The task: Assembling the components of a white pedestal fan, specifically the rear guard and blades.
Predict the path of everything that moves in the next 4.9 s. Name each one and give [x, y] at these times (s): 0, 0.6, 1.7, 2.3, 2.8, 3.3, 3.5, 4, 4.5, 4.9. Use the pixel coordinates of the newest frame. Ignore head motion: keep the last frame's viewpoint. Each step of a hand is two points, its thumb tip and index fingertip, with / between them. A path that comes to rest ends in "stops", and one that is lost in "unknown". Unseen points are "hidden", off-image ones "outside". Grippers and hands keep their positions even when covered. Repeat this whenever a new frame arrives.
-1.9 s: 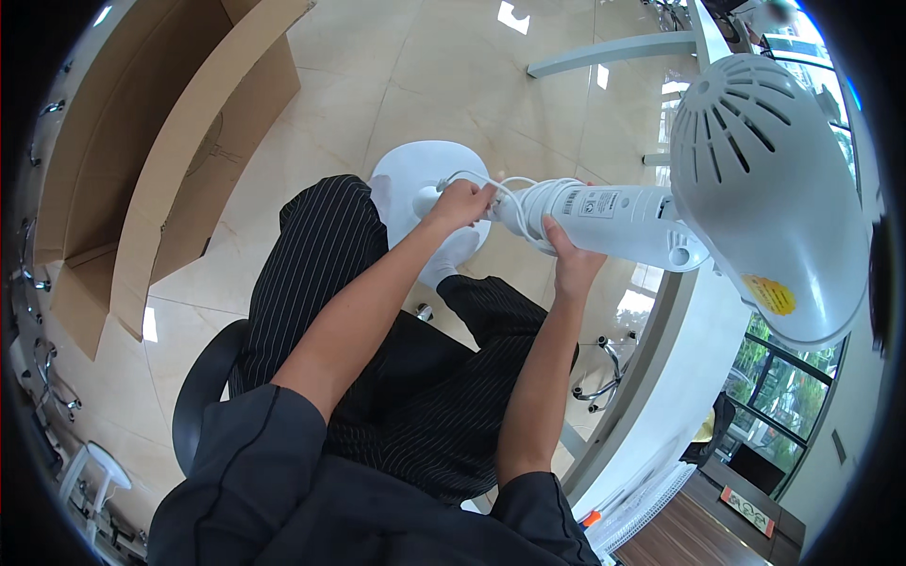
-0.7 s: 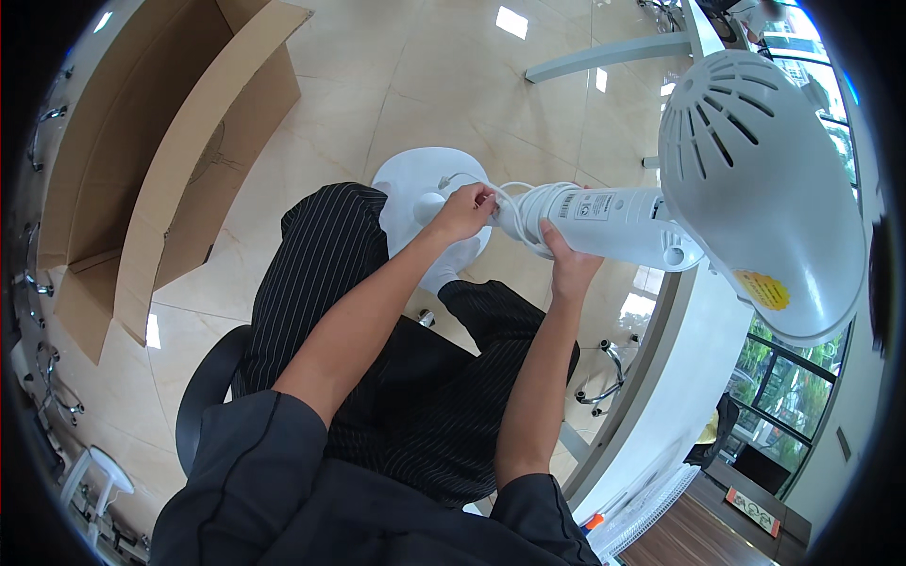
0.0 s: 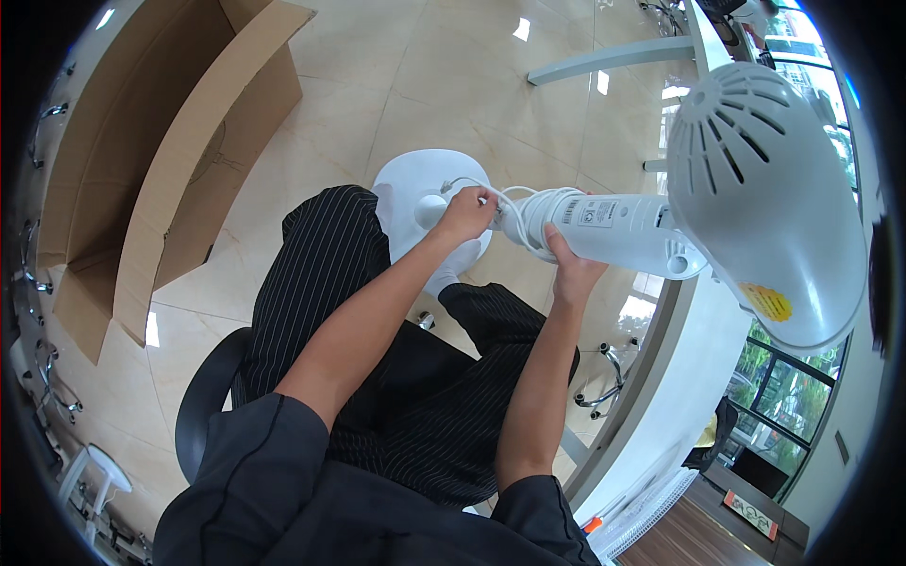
small white locking knob: [483, 201] [491, 205] hidden [521, 383] [474, 257] [452, 219] [445, 207] hidden hidden hidden
left hand: [495, 197]/[494, 203] [494, 203]/[487, 206] [484, 260]/[477, 257] [508, 391]/[524, 368] [483, 275]/[483, 248] [446, 205]/[445, 202] [450, 193]/[447, 197] [465, 222]/[465, 220] [445, 208]/[438, 203] [445, 178]/[446, 164]
right hand: [546, 227]/[589, 198] [550, 227]/[594, 197] [544, 273]/[583, 264] [535, 400]/[532, 392] [631, 540]/[630, 539] [597, 502]/[604, 503] [500, 405]/[512, 398] [494, 274]/[510, 263] [428, 283]/[442, 268] [421, 300]/[442, 291]

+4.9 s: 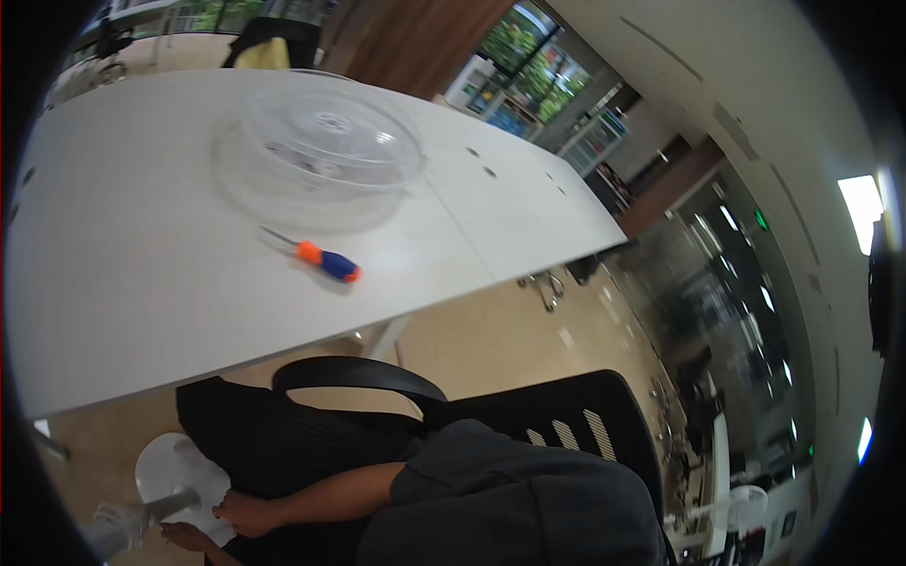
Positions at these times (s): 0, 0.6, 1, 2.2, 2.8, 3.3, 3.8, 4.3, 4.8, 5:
left hand: [168, 520]/[162, 523] [177, 515]/[182, 515] [167, 514]/[177, 504] [174, 515]/[184, 508] [171, 515]/[182, 513] [170, 509]/[183, 505] [173, 505]/[181, 501] [166, 513]/[180, 502] [169, 517]/[178, 515] [176, 516]/[178, 522]
right hand: [237, 525]/[220, 513] [236, 508]/[228, 494] [171, 497]/[168, 488] [200, 501]/[193, 496] [216, 509]/[206, 501] [214, 508]/[207, 501] [213, 507]/[209, 502] [184, 488]/[178, 482] [189, 555]/[186, 558] unknown

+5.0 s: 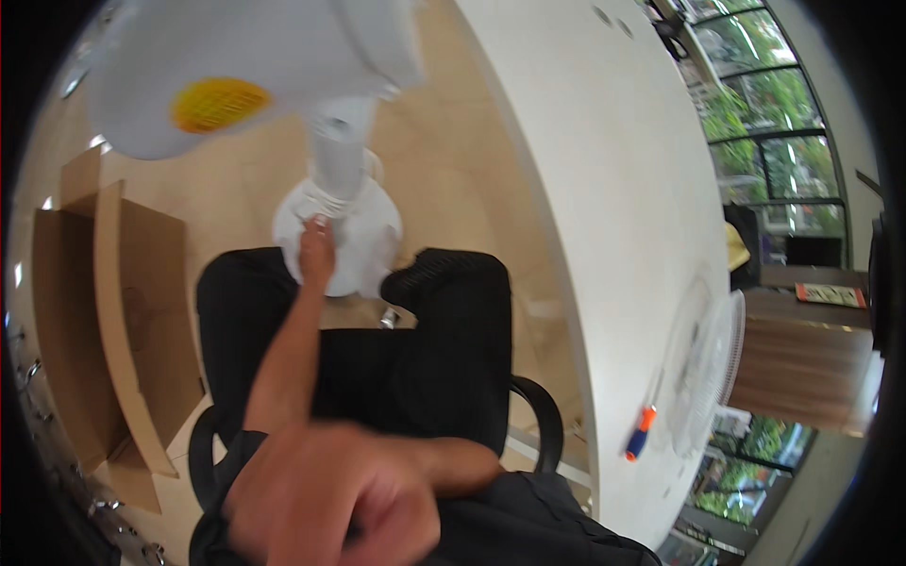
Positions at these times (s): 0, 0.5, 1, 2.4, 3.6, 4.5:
right hand: [327, 558]/outside outside outside outside outside [347, 355]/[343, 341]

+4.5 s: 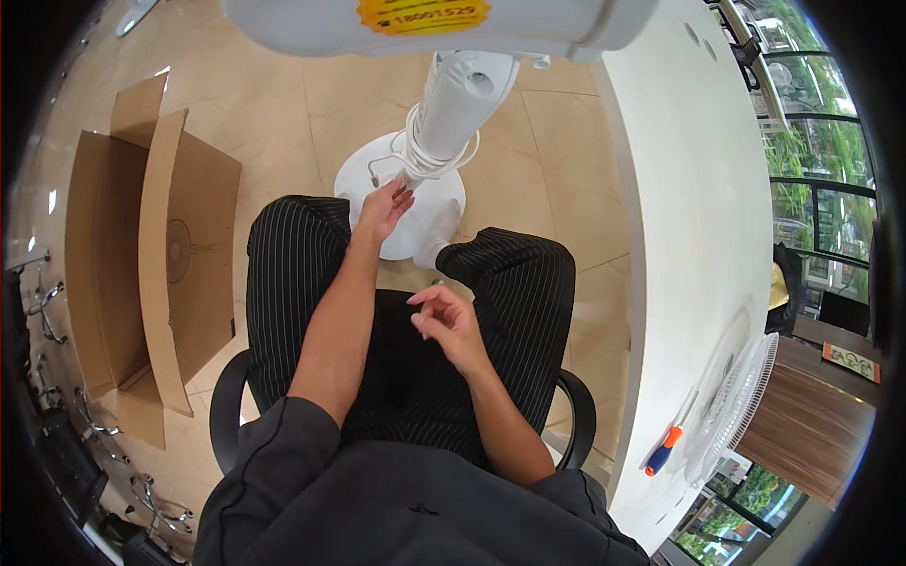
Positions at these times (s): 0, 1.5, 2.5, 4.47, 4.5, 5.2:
right hand: [409, 319]/[407, 304] [391, 302]/[395, 293] [390, 302]/[396, 292] [392, 296]/[402, 283] stops

